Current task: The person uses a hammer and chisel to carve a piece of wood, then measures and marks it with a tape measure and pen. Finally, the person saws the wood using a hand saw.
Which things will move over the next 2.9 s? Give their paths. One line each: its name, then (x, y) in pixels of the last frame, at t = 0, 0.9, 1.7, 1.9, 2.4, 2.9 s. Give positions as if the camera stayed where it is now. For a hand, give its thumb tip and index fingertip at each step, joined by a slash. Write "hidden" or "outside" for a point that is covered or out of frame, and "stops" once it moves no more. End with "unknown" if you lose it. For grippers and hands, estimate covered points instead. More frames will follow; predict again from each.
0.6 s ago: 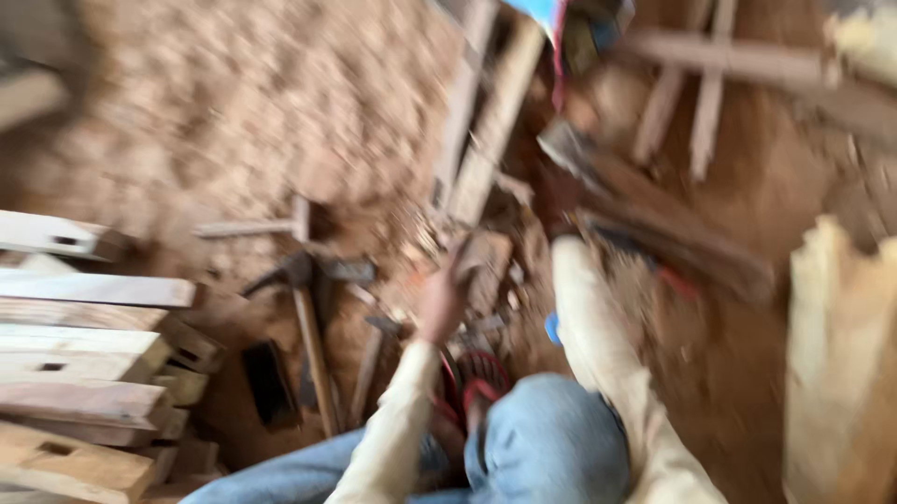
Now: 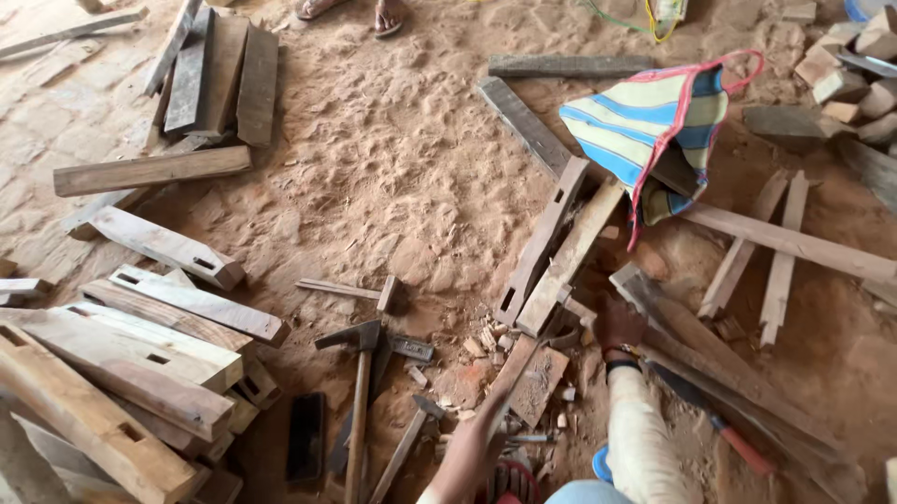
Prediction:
hand saw: (513, 374) (539, 336) (527, 373) (503, 426) (524, 379) (550, 332)
left hand: (507, 429)/(509, 384) (544, 370)/(545, 332) (520, 423)/(519, 381) outside/(468, 469) (505, 444)/(504, 401) (548, 373)/(548, 333)

